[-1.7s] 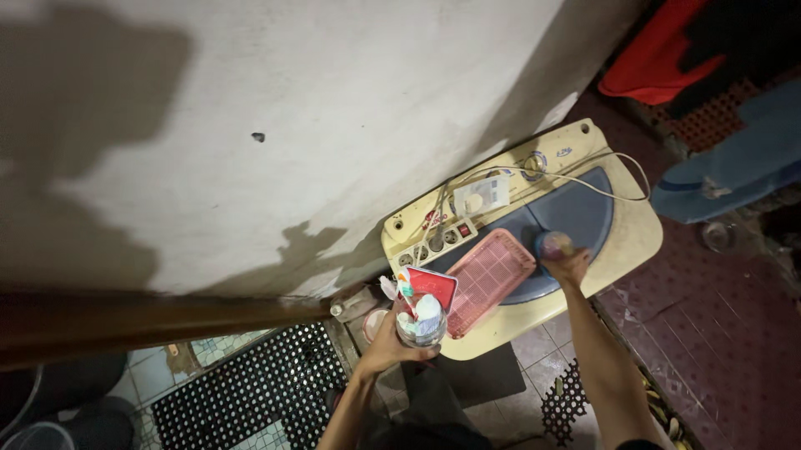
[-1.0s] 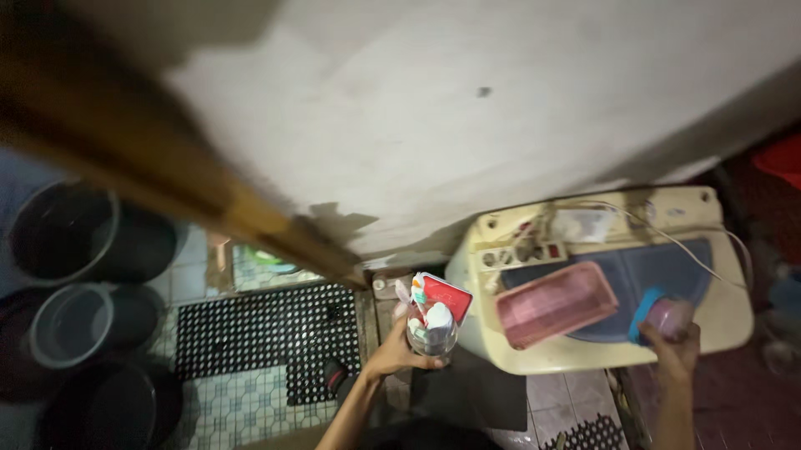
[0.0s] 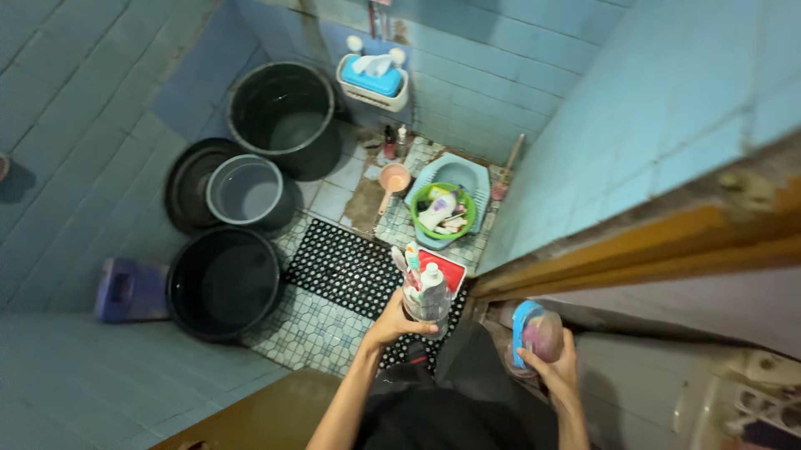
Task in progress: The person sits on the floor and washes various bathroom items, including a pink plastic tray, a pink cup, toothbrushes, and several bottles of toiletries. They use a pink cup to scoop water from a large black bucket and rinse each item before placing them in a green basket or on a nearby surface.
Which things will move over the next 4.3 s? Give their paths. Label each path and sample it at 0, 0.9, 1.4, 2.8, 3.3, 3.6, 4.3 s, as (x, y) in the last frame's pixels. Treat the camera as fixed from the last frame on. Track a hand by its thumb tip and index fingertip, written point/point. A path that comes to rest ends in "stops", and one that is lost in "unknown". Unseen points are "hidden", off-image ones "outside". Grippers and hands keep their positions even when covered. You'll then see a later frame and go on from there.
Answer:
clear cup of toothbrushes and toothpaste: (425, 294) (238, 194) (242, 144) (328, 206) (331, 209) (331, 209) (323, 203)
red and white soap dish: (443, 270) (239, 158) (250, 112) (333, 194) (337, 200) (336, 200) (326, 193)
clear container with blue lid: (537, 335) (317, 141) (342, 170) (379, 213) (358, 201) stops
pink water dipper: (394, 180) (394, 180) (394, 180) (394, 180) (382, 181) (385, 180) (374, 154)
left hand: (436, 332)/(433, 281) (244, 213)/(246, 187) (235, 160)/(256, 143) (328, 217)/(334, 208) (330, 219)/(337, 208) (328, 221)/(337, 209) (322, 215)/(328, 205)
right hand: (519, 349)/(544, 326) (332, 187)/(359, 161) (344, 201)/(376, 194) (378, 224)/(398, 216) (369, 197)/(378, 195) (363, 206)/(370, 207) (362, 177)/(368, 170)

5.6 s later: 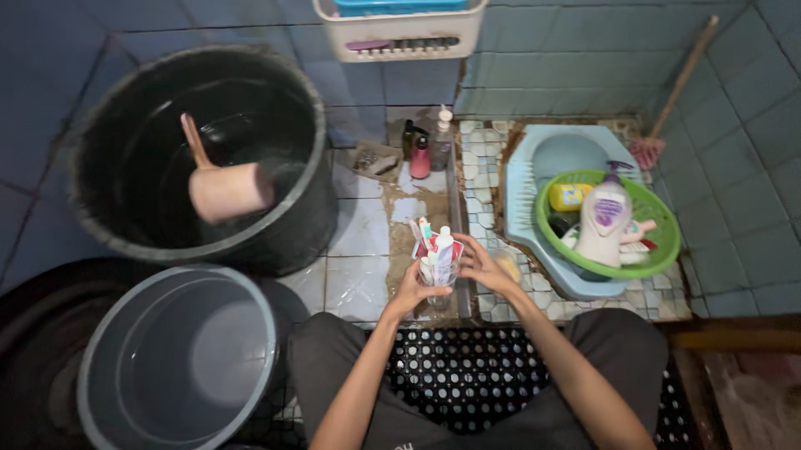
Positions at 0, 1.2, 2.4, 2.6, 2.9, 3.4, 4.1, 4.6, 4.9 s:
clear cup of toothbrushes and toothpaste: (437, 261) (440, 258) (443, 258) (443, 259) (456, 261) (515, 265) (506, 261) stops
red and white soap dish: (453, 252) (483, 207) (479, 192) stops
clear container with blue lid: (504, 267) (504, 267) (480, 228) (479, 222) (485, 227) (477, 230) stops
pink water dipper: (229, 191) (229, 191) (229, 191) (229, 191) (229, 191) (229, 191) (229, 191) (244, 189) (250, 180)
left hand: (449, 291)/(443, 256) (458, 279)/(436, 244) (463, 276)/(439, 244) (463, 279)/(437, 246) (474, 282)/(452, 250) (521, 282)/(510, 253) (500, 282)/(476, 245) (227, 186)/(211, 173) (249, 203)/(229, 188)
right hand: (456, 274)/(452, 236) (480, 216)/(490, 215) (469, 241)/(496, 219) (467, 235)/(498, 210) (491, 249)/(501, 225) (521, 296)/(536, 262) (522, 310)/(535, 284) (451, 339)/(449, 320) (416, 328)/(412, 309)

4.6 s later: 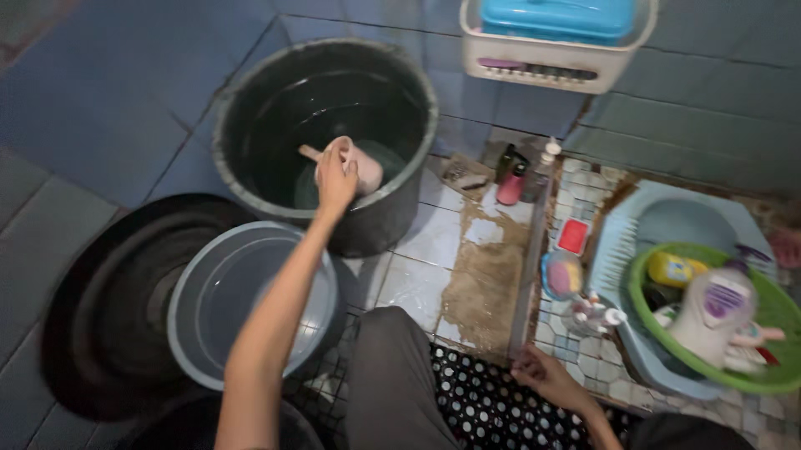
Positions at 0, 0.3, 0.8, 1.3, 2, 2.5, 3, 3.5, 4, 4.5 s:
pink water dipper: (355, 167) (353, 159) (369, 167) (364, 179) (364, 108) (553, 170) (556, 319) (538, 301) (531, 312) (530, 316)
white bottle with purple pump: (715, 310) (715, 310) (715, 310) (715, 310) (715, 310) (715, 310) (715, 310) (715, 310) (735, 307) (772, 300)
left hand: (353, 160)/(343, 146) (356, 181)/(343, 163) (349, 166)/(347, 159) (354, 175)/(352, 167) (360, 83)/(365, 66) (532, 146)/(586, 123) (553, 315)/(579, 315) (562, 245)/(598, 247) (786, 357)/(733, 279) outside/(792, 257)
right hand: (514, 373)/(515, 353) (480, 349)/(480, 329) (521, 377)/(523, 361) (518, 380)/(520, 360) (539, 354)/(541, 332) (633, 178)/(651, 120) (597, 291)/(572, 263) (573, 360)/(572, 349) (542, 383)/(538, 367) (545, 384)/(539, 368)

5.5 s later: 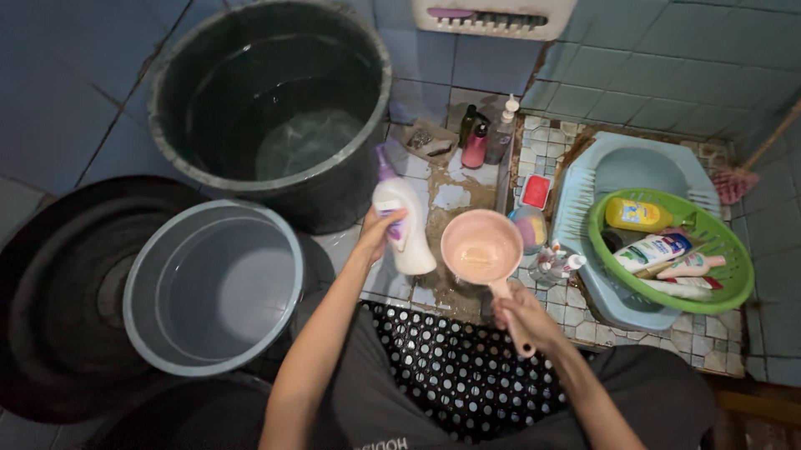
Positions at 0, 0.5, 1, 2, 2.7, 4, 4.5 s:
pink water dipper: (482, 247) (478, 217) (472, 209) (464, 205) (465, 210) (482, 196) (489, 191)
white bottle with purple pump: (402, 222) (421, 240) (421, 244) (413, 248) (410, 254) (433, 234) (432, 239)
left hand: (401, 213)/(396, 200) (429, 245)/(410, 226) (431, 253)/(408, 233) (421, 250)/(411, 236) (421, 248)/(405, 231) (415, 209)/(419, 213) (442, 226)/(419, 212)
right hand: (496, 301)/(494, 291) (491, 266)/(489, 253) (482, 255)/(484, 244) (475, 253)/(481, 232) (475, 257)/(484, 232) (495, 247)/(502, 220) (501, 246)/(506, 219)

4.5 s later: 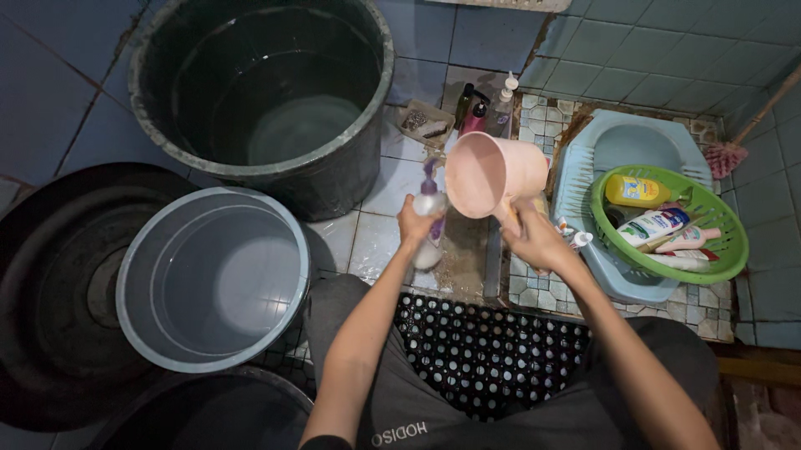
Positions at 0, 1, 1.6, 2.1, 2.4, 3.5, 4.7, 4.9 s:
pink water dipper: (493, 175) (478, 179) (483, 176) (474, 174) (494, 162) (464, 272) (508, 291) (476, 275)
white bottle with purple pump: (429, 225) (423, 236) (441, 239) (441, 240) (441, 238) (413, 197) (426, 195) (426, 195)
yellow bottle with green pump: (637, 191) (637, 191) (637, 191) (637, 191) (637, 191) (637, 191) (657, 201) (654, 205)
left hand: (441, 211)/(416, 197) (435, 230)/(426, 225) (450, 252)/(429, 220) (448, 248)/(438, 228) (443, 246)/(433, 220) (418, 203)/(405, 180) (629, 213)/(636, 189) (627, 216)/(640, 185)
right hand: (505, 231)/(510, 203) (493, 234)/(495, 215) (499, 240)/(499, 222) (519, 250)/(508, 228) (510, 241)/(511, 229) (475, 305)/(473, 307) (506, 328)/(497, 316) (504, 331)/(499, 318)

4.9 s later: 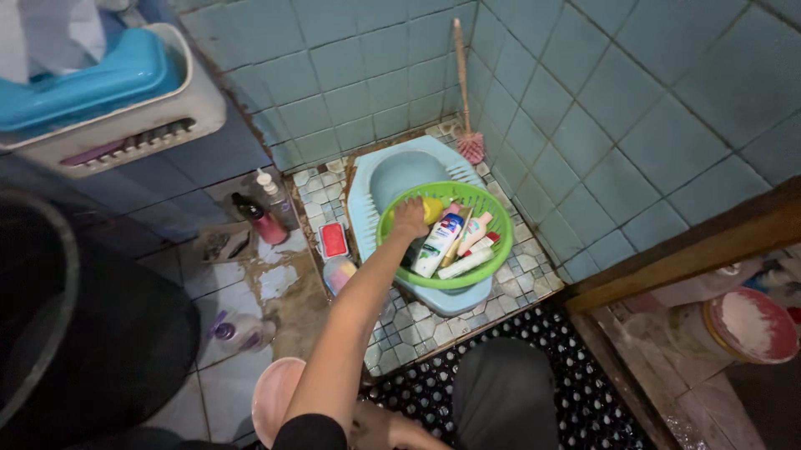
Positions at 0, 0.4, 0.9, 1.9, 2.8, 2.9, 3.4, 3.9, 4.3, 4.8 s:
pink water dipper: (283, 397) (285, 390) (274, 385) (36, 310) outside outside (208, 298) (253, 310) (244, 302) (232, 301)
yellow bottle with green pump: (428, 210) (430, 209) (281, 230) (188, 376) (183, 381) (176, 389) (213, 390) (257, 368) (257, 365) (258, 358)
left hand: (424, 224)/(417, 195) (430, 230)/(418, 193) (304, 221)/(287, 206) (199, 348)/(205, 343) (190, 354)/(200, 348) (184, 359)/(193, 353) (223, 350)/(233, 349) (266, 335)/(271, 331) (275, 334)/(273, 329) (276, 335)/(275, 325)
right hand: (340, 433)/(331, 422) (349, 430)/(341, 430) (327, 416)/(322, 410) (79, 318)/(77, 313) outside outside (270, 339)/(274, 315) (311, 358)/(313, 330) (304, 351)/(309, 321) (296, 349)/(298, 320)

